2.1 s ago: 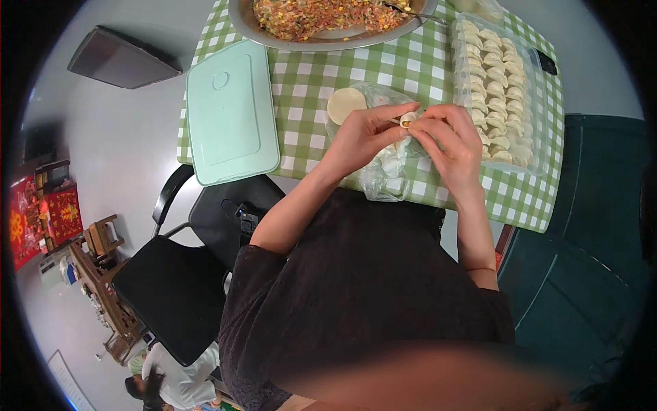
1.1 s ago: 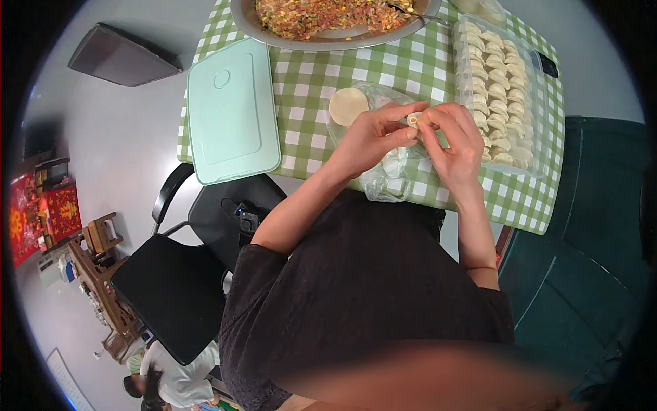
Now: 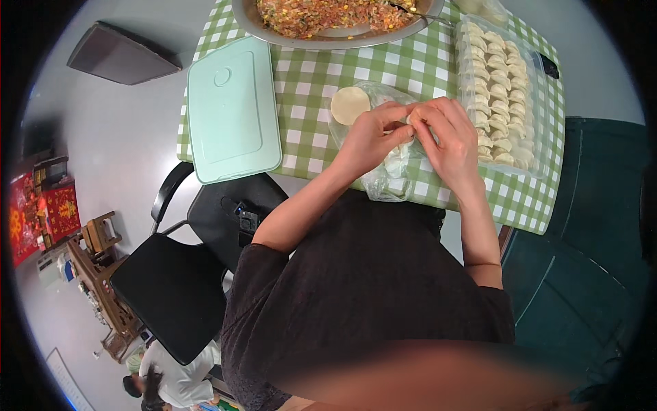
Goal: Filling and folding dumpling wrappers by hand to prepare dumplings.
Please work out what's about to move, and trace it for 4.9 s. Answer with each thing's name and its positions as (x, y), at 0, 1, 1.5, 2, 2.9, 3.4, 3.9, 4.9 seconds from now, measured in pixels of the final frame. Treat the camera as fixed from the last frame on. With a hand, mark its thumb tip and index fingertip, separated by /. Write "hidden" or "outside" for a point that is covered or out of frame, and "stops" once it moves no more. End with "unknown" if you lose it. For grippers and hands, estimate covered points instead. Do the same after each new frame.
pleated dumpling: (411, 120) (406, 111) (406, 110) (403, 105) (406, 110) stops
left hand: (412, 133)/(421, 111) (406, 123)/(409, 90) (409, 123)/(412, 90) (398, 113)/(399, 81) (406, 120)/(403, 85) stops
right hand: (417, 121)/(420, 114) (424, 125)/(432, 116) (422, 125)/(430, 119) (422, 127)/(433, 113) (421, 129)/(433, 115) (419, 126)/(430, 117) (420, 128)/(431, 114) (412, 134)/(424, 107)

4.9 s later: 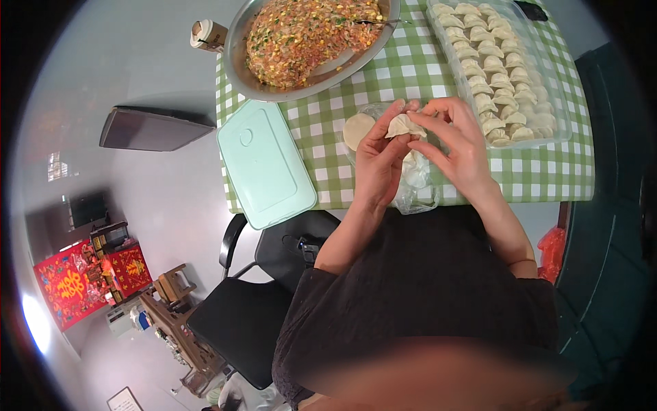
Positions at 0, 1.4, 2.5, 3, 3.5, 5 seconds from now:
pleated dumpling: (404, 126) (414, 132) (534, 113) (531, 108) (519, 76) (519, 76)
metal spoon: (384, 22) (384, 22) (384, 22) (384, 22) (384, 22) (277, 62)
left hand: (408, 134)/(399, 100) (419, 146)/(410, 109) (390, 151)/(388, 115) (338, 135)/(333, 114) (353, 132)/(347, 118) (337, 135)/(344, 121)
right hand: (417, 144)/(417, 115) (427, 141)/(424, 119) (539, 119)/(538, 102) (535, 116)/(534, 98) (531, 94)/(531, 79) (307, 62)/(291, 59)

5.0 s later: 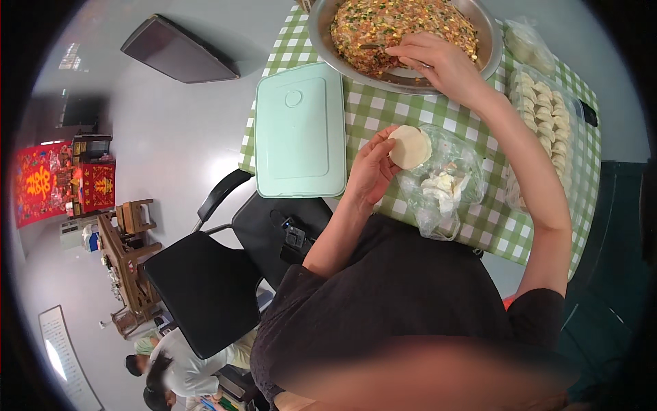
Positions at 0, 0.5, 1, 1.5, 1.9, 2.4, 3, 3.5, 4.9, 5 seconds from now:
round dumpling wrapper: (407, 147) (402, 141) (401, 140) (403, 139) (400, 138) (402, 141) (399, 138) (393, 133) (358, 103) (354, 102)
metal spoon: (388, 47) (397, 68) (403, 69) (398, 62) (401, 61) (416, 52) (390, 52) (430, 45) (396, 61) (393, 55)
left hand: (391, 138)/(399, 128) (385, 134)/(393, 122) (385, 132)/(393, 121) (388, 133)/(395, 121) (385, 133)/(392, 120) (386, 135)/(395, 124) (384, 132)/(392, 122) (381, 129)/(389, 117) (339, 106)/(348, 91) (336, 105)/(345, 90)
right hand: (406, 62)/(393, 50) (403, 78)/(392, 72) (412, 77)/(398, 68) (397, 56)/(391, 59) (406, 60)/(403, 60) (415, 50)/(410, 53) (393, 46)/(390, 51) (424, 40)/(428, 49) (397, 61)/(393, 64) (400, 53)/(394, 61)

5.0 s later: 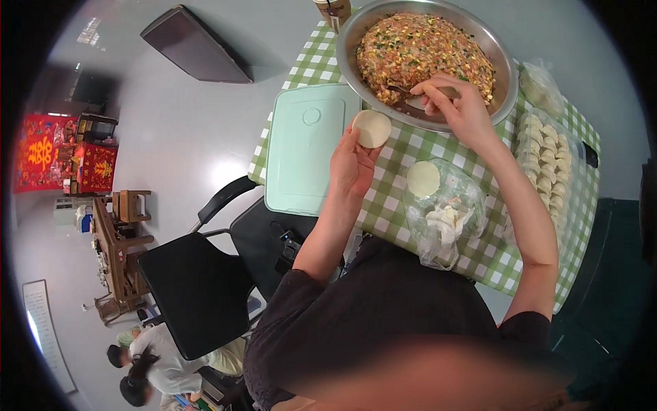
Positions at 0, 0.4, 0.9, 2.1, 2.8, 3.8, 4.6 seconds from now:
round dumpling wrapper: (372, 128) (371, 115) (372, 118) (430, 116) (442, 119) (442, 129) (441, 134)
metal spoon: (419, 91) (425, 94) (401, 151) (490, 157) (497, 176) (503, 182) (505, 178)
left hand: (353, 129)/(363, 115) (358, 119)/(363, 104) (358, 123)/(364, 106) (410, 116)/(422, 99) (424, 118)/(435, 101) (424, 123)/(437, 109) (428, 128)/(440, 114)
right hand: (424, 89)/(416, 94) (436, 87)/(421, 92) (411, 165)/(398, 149) (498, 187)/(489, 171) (516, 205)/(507, 190) (509, 206)/(508, 192) (509, 205)/(507, 188)

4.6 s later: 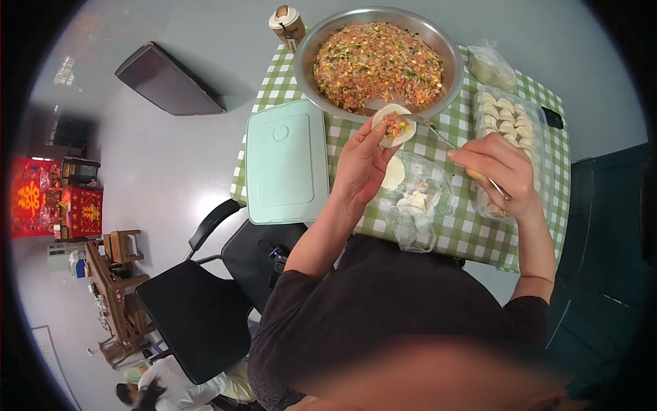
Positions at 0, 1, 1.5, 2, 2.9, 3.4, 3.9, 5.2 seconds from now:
round dumpling wrapper: (394, 125) (386, 135) (383, 139) (389, 147) (416, 166) (417, 167) (421, 171) (427, 176)
metal spoon: (452, 147) (453, 157) (453, 85) (445, 93) stops
right hand: (463, 172)/(455, 155) (468, 178)/(459, 163) (455, 87)/(448, 82) (461, 89)/(464, 69) (430, 173)/(437, 167) (437, 168)/(432, 156) (436, 162)/(436, 155) (439, 168)/(443, 158)

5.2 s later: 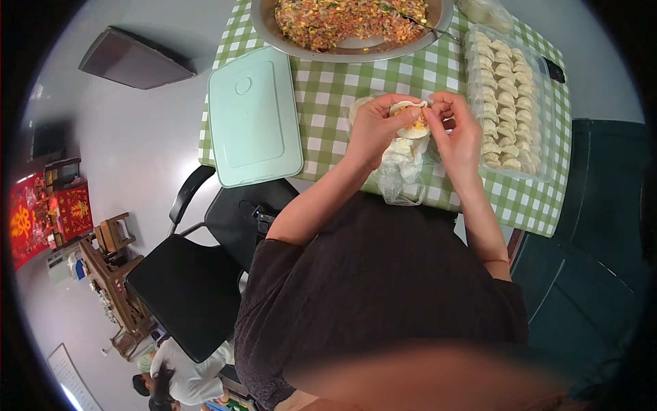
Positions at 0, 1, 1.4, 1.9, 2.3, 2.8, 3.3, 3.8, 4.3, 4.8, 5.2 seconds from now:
left hand: (417, 110)/(418, 101) (417, 113)/(421, 106) (412, 110)/(416, 105) (417, 115)/(420, 108) (410, 113)/(415, 106) (412, 118)/(411, 111) (410, 117)/(411, 111) (413, 124)/(414, 112) (416, 131)/(413, 113) (415, 123)/(415, 107) (409, 120)/(412, 114)
right hand: (426, 111)/(431, 99) (426, 114)/(428, 104) (427, 118)/(431, 116) (426, 120)/(429, 117) (426, 121)/(428, 120) (422, 124)/(425, 119) (423, 125)/(425, 122) (422, 126)/(424, 118) (423, 126)/(427, 119) stops

